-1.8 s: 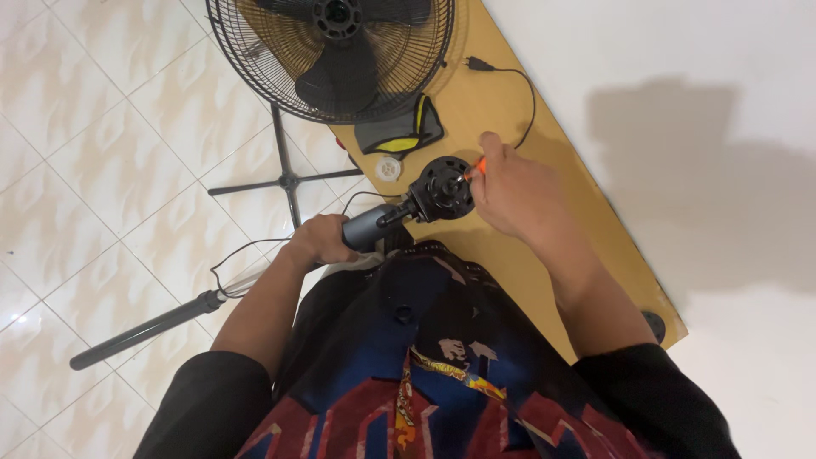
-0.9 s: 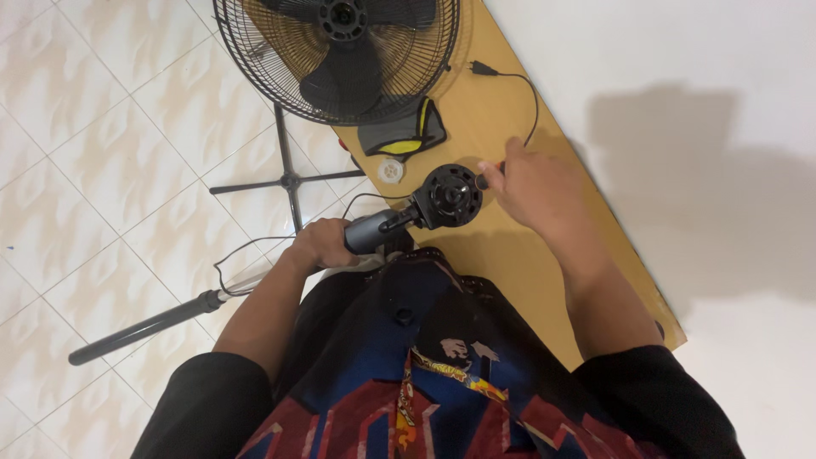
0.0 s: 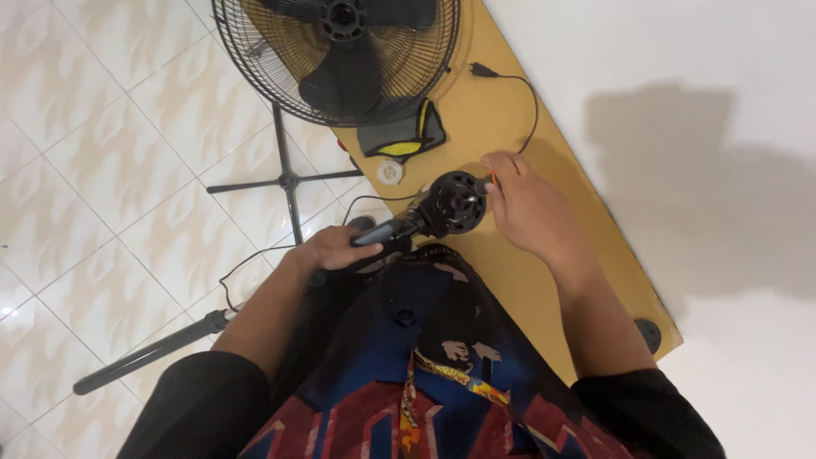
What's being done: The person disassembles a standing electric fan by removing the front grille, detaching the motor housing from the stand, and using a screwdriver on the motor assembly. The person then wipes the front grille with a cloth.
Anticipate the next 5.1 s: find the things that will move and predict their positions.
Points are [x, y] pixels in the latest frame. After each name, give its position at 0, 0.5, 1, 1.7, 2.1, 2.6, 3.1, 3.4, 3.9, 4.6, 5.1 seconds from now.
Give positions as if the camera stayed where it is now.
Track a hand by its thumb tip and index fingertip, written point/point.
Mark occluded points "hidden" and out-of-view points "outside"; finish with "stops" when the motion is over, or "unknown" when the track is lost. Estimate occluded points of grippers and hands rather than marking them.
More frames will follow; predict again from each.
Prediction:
black fan motor with pole: [451, 204] [451, 202] [448, 193] [453, 199] [455, 202] [451, 201] [447, 185] [444, 179] [431, 167] [447, 182] [444, 182]
orange and black screwdriver: [491, 180] [511, 183] [503, 177] [509, 171] [506, 164] [513, 174] [509, 166] [498, 161] [526, 144] [549, 102] [548, 128]
left hand: [380, 249]/[362, 239] [381, 246]/[358, 238] [379, 239]/[358, 240] [381, 240]/[357, 235] [382, 245]/[362, 240] [379, 244]/[359, 244] [380, 235]/[356, 243] [377, 226]/[352, 233] [375, 218]/[355, 236] [384, 233]/[363, 234] [381, 234]/[364, 233]
right hand: [487, 184]/[497, 162] [510, 179]/[538, 182] [495, 178]/[522, 167] [503, 171]/[533, 164] [500, 173]/[526, 161] [516, 180]/[540, 164] [504, 173]/[532, 158] [510, 146]/[535, 152] [485, 189]/[495, 174] [540, 142]/[562, 111] [547, 141]/[551, 127]

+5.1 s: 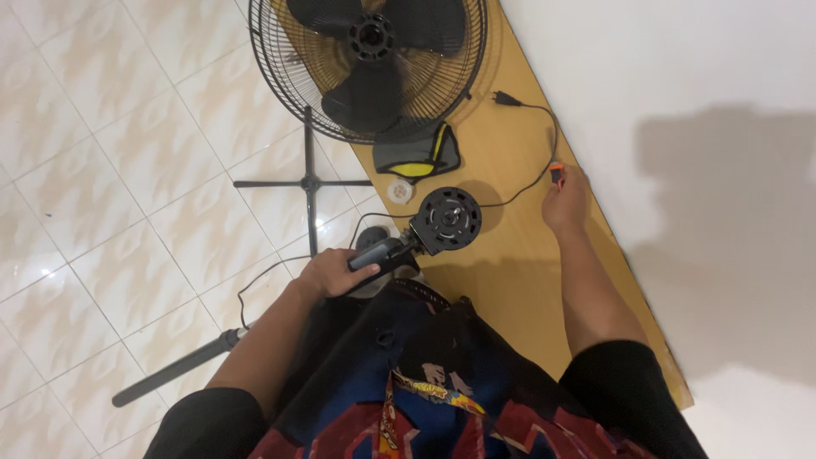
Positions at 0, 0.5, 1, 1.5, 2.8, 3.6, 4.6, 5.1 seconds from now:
black fan motor with pole: [446, 221] [452, 231] [455, 238] [456, 244] [454, 237] [457, 241] [452, 231] [452, 234]
orange and black screwdriver: [557, 173] [512, 270] [491, 277] [475, 269] [475, 247] [469, 248] [475, 223] [474, 226]
right hand: [556, 185]/[561, 171] [519, 280]/[510, 262] [499, 285]/[494, 268] [487, 281]/[499, 280] [474, 253]/[489, 228] [469, 253]/[491, 237] [465, 229]/[495, 218] [464, 233]/[492, 222]

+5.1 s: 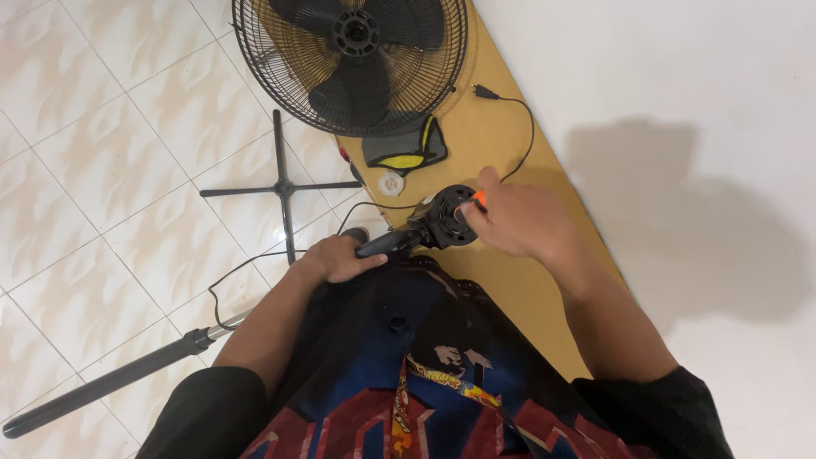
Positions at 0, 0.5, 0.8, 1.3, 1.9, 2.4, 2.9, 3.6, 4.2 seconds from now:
black fan motor with pole: [447, 217] [449, 216] [449, 216] [446, 212] [441, 211] [445, 209] [444, 204] [452, 199] [407, 181]
orange and black screwdriver: [477, 200] [481, 201] [490, 201] [483, 202] [476, 205] [516, 205] [525, 238] [528, 253] [528, 253]
left hand: [385, 259]/[359, 253] [384, 259]/[353, 256] [384, 259]/[355, 258] [383, 257]/[359, 246] [382, 256]/[363, 244] [381, 256]/[358, 255] [368, 275]/[360, 253] [364, 279]/[363, 250] [325, 277]/[321, 250]
right hand: [468, 208]/[492, 197] [475, 202]/[506, 199] [476, 198]/[508, 198] [476, 206]/[504, 198] [452, 215]/[468, 195] [485, 200]/[485, 196] [516, 239]/[527, 246] [508, 234]/[523, 220] [494, 191]/[494, 184]

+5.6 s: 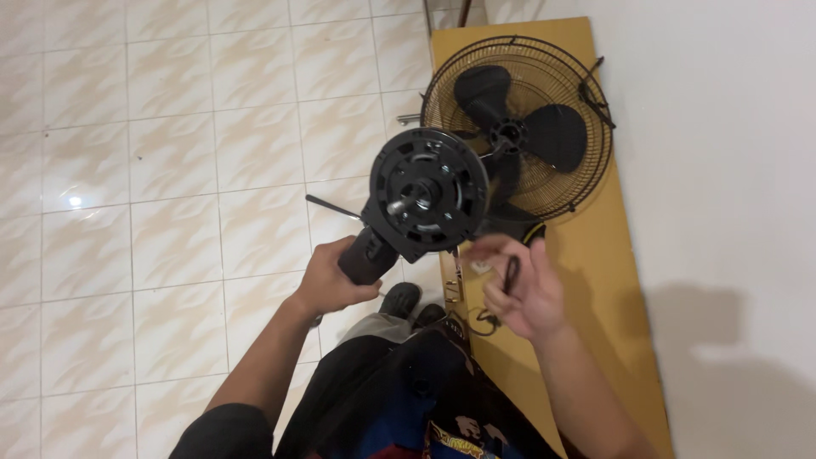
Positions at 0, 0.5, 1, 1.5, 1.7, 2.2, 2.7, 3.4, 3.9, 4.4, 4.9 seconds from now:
black fan motor with pole: [427, 194] [442, 213] [478, 251] [486, 284] [481, 283] [475, 287] [423, 234] [366, 194] [360, 188] [365, 188] [358, 188]
black power cord with plug: [507, 278] [413, 300] [420, 308] [431, 326] hidden hidden hidden [384, 255] [375, 246] stops
left hand: [376, 286]/[372, 258] [376, 271]/[373, 234] [414, 277]/[413, 255] [430, 288]/[433, 269] [429, 290]/[430, 271] [425, 298]/[425, 278] [379, 269]/[393, 236] [375, 192]/[349, 142] [366, 177]/[345, 136] [369, 180]/[345, 139] [358, 178]/[336, 147]
right hand: [541, 241]/[483, 245] [528, 215]/[446, 235] [540, 243]/[472, 218] [530, 279]/[486, 249] [519, 276]/[472, 243] [512, 277]/[468, 257] [449, 224]/[425, 220] [388, 181]/[386, 181] [365, 160]/[358, 159] [370, 163]/[361, 166] [369, 158]/[356, 169]

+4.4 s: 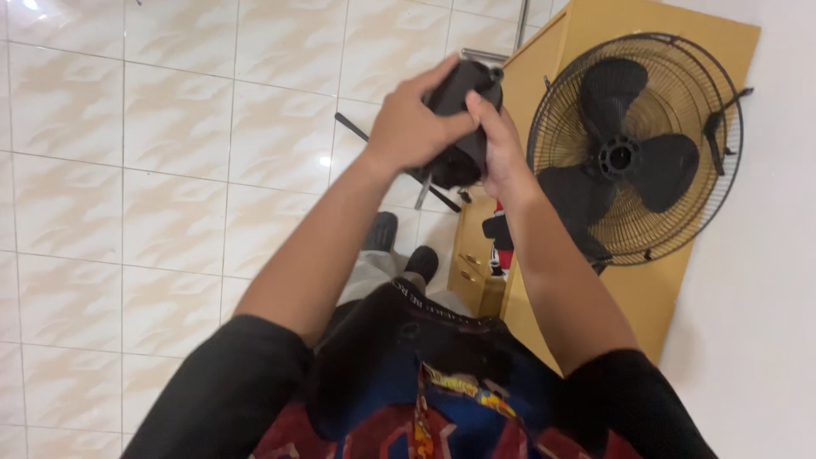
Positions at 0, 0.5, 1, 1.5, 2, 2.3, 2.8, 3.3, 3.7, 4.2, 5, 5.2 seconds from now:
black fan motor with pole: [459, 125] [448, 127] [470, 124] [463, 167] [509, 150] [497, 159] [491, 166] [482, 165] [477, 170] [478, 170] [482, 180] [482, 179]
black power cord with plug: [463, 195] [456, 195] [491, 179] [464, 221] [473, 201] [469, 220] [468, 214] [460, 221] stops
left hand: [475, 119]/[455, 55] [457, 111]/[435, 61] [488, 90]/[454, 45] [461, 122]/[475, 146] [501, 86]/[522, 99] [489, 104]/[507, 120] [489, 116]/[499, 125] [484, 120]/[494, 125] [483, 127]/[495, 124] [480, 130]/[492, 126] [485, 142]/[496, 129] [488, 140]/[501, 126]
right hand: [476, 96]/[456, 94] [474, 88]/[447, 96] [504, 66]/[479, 76] [503, 108]/[467, 116] [594, 67]/[516, 57] [574, 88]/[508, 78] [562, 100]/[501, 93] [546, 108]/[496, 101] [545, 115]/[492, 107] [543, 115]/[492, 109] [546, 128]/[497, 119] [548, 127]/[498, 121]

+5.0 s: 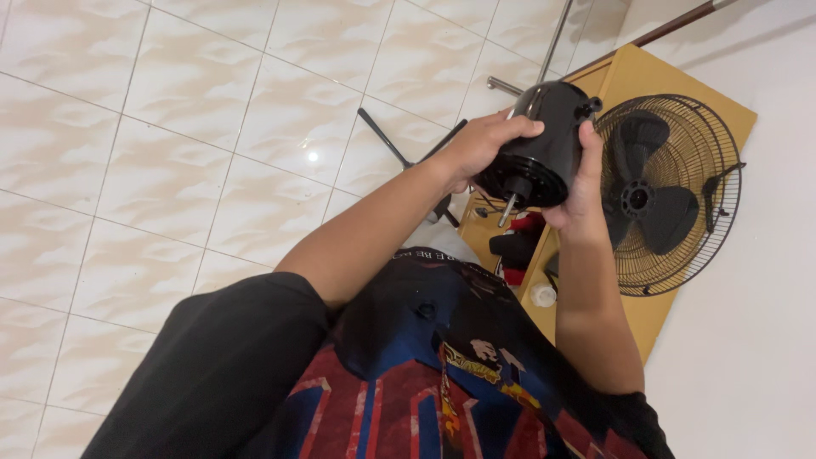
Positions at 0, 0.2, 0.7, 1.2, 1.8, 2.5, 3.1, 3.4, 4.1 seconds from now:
black fan motor with pole: [537, 147] [536, 146] [530, 152] [521, 126] [526, 118] [521, 95] stops
black power cord with plug: [487, 209] [487, 208] [485, 218] [499, 197] [514, 201] [506, 217] [509, 279] [546, 311] [646, 400]
left hand: [535, 124]/[541, 122] [538, 124]/[546, 120] [526, 130]/[529, 130] [518, 106]/[520, 106] [484, 147]/[478, 119] [522, 131]/[524, 77] [513, 297]/[509, 286] [496, 295]/[487, 283] [503, 274]/[499, 267]
right hand: [590, 124]/[542, 115] [592, 124]/[543, 116] [580, 133]/[542, 128] [554, 109]/[529, 118] [562, 143]/[550, 142] [552, 185]/[539, 188] [548, 286]/[572, 294] [665, 344]/[671, 366] outside

